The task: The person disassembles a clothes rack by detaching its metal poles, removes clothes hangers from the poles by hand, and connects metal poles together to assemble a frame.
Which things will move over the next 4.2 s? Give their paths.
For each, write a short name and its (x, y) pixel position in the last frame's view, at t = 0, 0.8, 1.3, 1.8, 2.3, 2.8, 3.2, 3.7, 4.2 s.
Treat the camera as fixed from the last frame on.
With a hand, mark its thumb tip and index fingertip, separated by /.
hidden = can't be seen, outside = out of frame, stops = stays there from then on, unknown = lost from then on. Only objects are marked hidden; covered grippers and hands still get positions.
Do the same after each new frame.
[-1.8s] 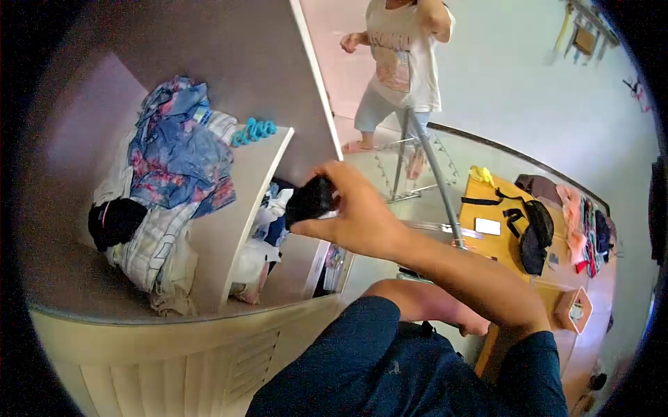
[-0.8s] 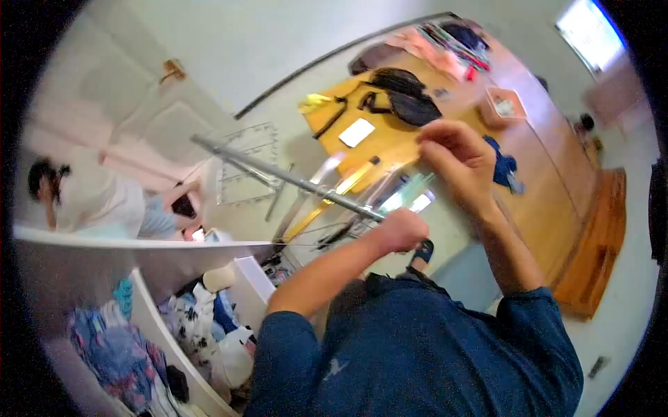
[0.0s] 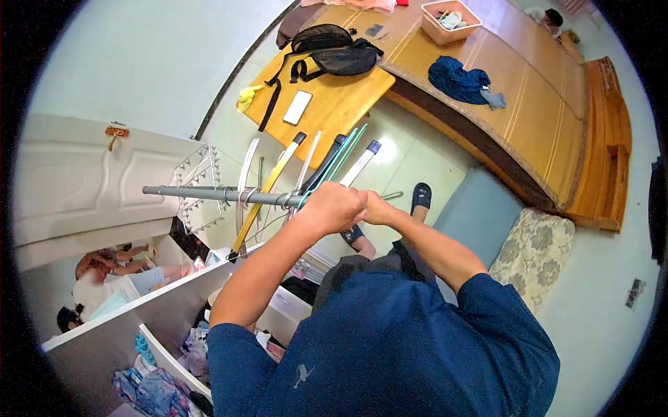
grey metal clothes rack: (256, 197) (264, 195) (267, 193) (265, 197) (268, 196) (273, 192) (277, 190) stops
left hand: (362, 214)/(355, 202) (366, 200)/(360, 188) (368, 205)/(363, 191) (368, 202)/(362, 191) (367, 201)/(360, 191) (368, 198)/(360, 189) (371, 195)/(365, 184) (373, 198)/(368, 187) (373, 201)/(367, 189)
right hand: (350, 215)/(344, 204) (350, 210)/(351, 198) (352, 202)/(358, 195) (372, 200)/(360, 204) (365, 188)/(357, 191) (348, 188)/(358, 190) (353, 194)/(358, 192) (356, 203)/(359, 200) (359, 204)/(363, 200)

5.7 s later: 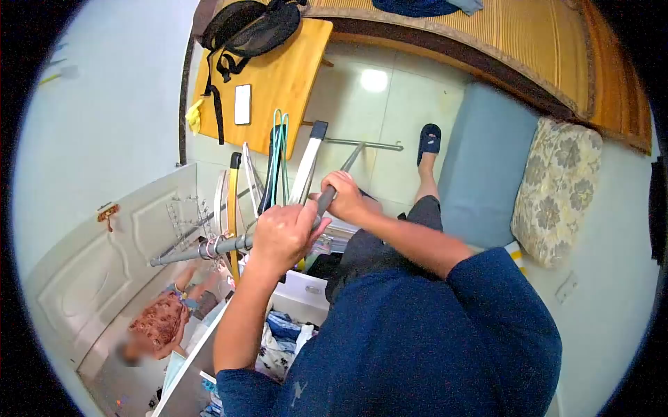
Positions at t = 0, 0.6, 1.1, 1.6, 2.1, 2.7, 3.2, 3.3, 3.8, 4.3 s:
grey metal clothes rack: (232, 244) (233, 239) (231, 242) (235, 239) (234, 238) (221, 245) (226, 242) (223, 243) (226, 237) (234, 225)
bunch of assorted clothes hangers: (263, 190) (263, 190) (263, 190) (263, 190) (263, 190) (263, 190) (263, 190) (263, 190) (251, 206) (244, 229)
left hand: (324, 220)/(314, 210) (322, 208)/(313, 192) (327, 208)/(305, 209) (331, 208)/(302, 211) (324, 203)/(301, 207) (314, 192)/(295, 195) (313, 201)/(293, 207) (311, 204)/(289, 208) (254, 218)/(254, 224) (254, 260)/(230, 248)
right hand: (312, 196)/(327, 192) (313, 191)/(326, 186) (313, 186)/(329, 184) (310, 182)/(328, 179) (321, 192)/(329, 186) (328, 195)/(330, 185) (328, 194)/(331, 184) (327, 196)/(329, 185) (326, 192)/(331, 185) (331, 191)/(332, 186)

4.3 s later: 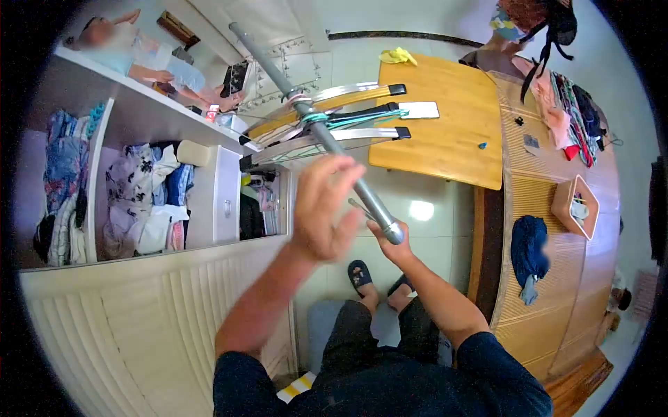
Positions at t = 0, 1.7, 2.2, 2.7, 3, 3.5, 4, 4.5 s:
grey metal clothes rack: (313, 123) hidden hidden hidden (389, 228) (400, 202) (401, 203) (412, 200)

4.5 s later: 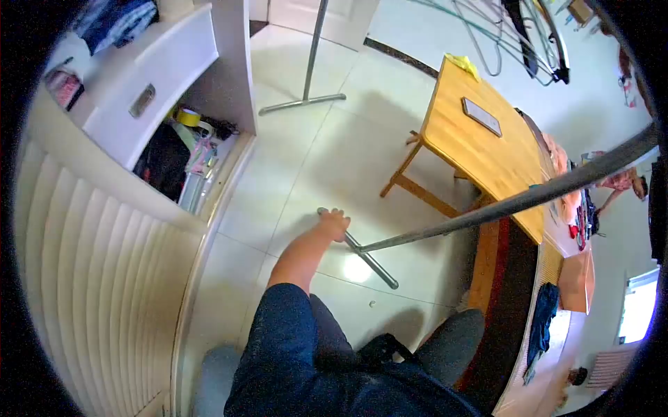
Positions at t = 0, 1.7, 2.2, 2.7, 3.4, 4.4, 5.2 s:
grey metal clothes rack: (527, 198) (564, 196) (573, 195) (588, 192) hidden outside outside
left hand: (343, 238)/(347, 224) (326, 247)/(320, 232) unknown

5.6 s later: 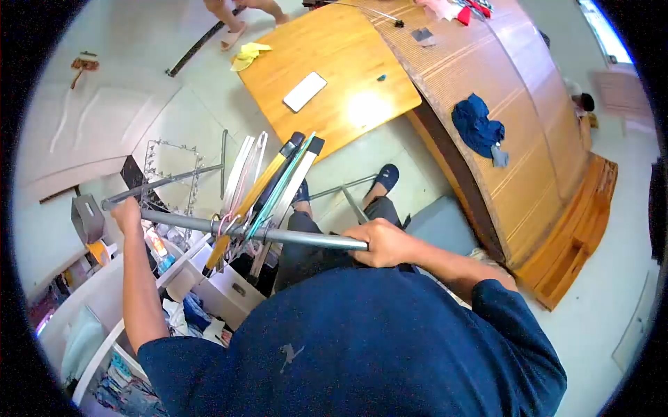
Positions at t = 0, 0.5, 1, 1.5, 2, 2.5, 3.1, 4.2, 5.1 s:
grey metal clothes rack: (238, 231) (243, 233) (244, 231) (250, 241) (263, 230) (268, 232) (271, 232) (315, 261) (327, 257)
left hand: (129, 196)/(123, 207) (129, 199)/(120, 210) (130, 196)/(120, 207) (136, 202)/(125, 213) (145, 161)/(132, 169) (143, 159)/(134, 168) (139, 151)/(135, 156) (382, 288)/(390, 274) (381, 272)/(385, 264)
right hand: (358, 251)/(348, 244) (359, 256)/(347, 245) (356, 258)/(344, 246) (365, 273)/(358, 262) (373, 287)/(370, 274) (379, 288)/(372, 272) (373, 277)/(382, 265) (361, 270)/(361, 264) (356, 247)/(365, 246)

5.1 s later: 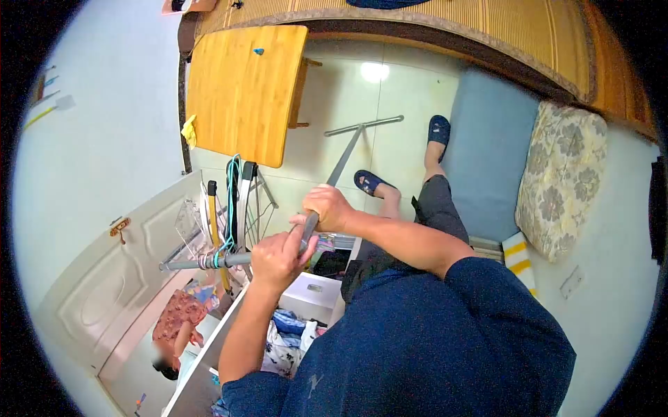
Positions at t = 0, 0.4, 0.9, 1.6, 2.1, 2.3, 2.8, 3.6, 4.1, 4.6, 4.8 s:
left hand: (312, 239)/(301, 231) (308, 237)/(296, 231) (307, 232)/(291, 222) (301, 232)/(288, 218) (303, 232)/(289, 229) (306, 238)/(290, 235) (304, 240)/(290, 234) (307, 244)/(292, 237) (303, 243)/(290, 235) (303, 242)/(289, 236) (309, 248)/(295, 240)
right hand: (300, 220)/(311, 213) (316, 230)/(315, 222) (300, 224)/(304, 216) (289, 218)/(309, 210) (311, 233)/(310, 226) (304, 233)/(307, 223) (300, 225)/(311, 217) (313, 232)/(315, 224) (316, 230)/(313, 224) (312, 234)/(309, 224) (316, 229)/(312, 221)

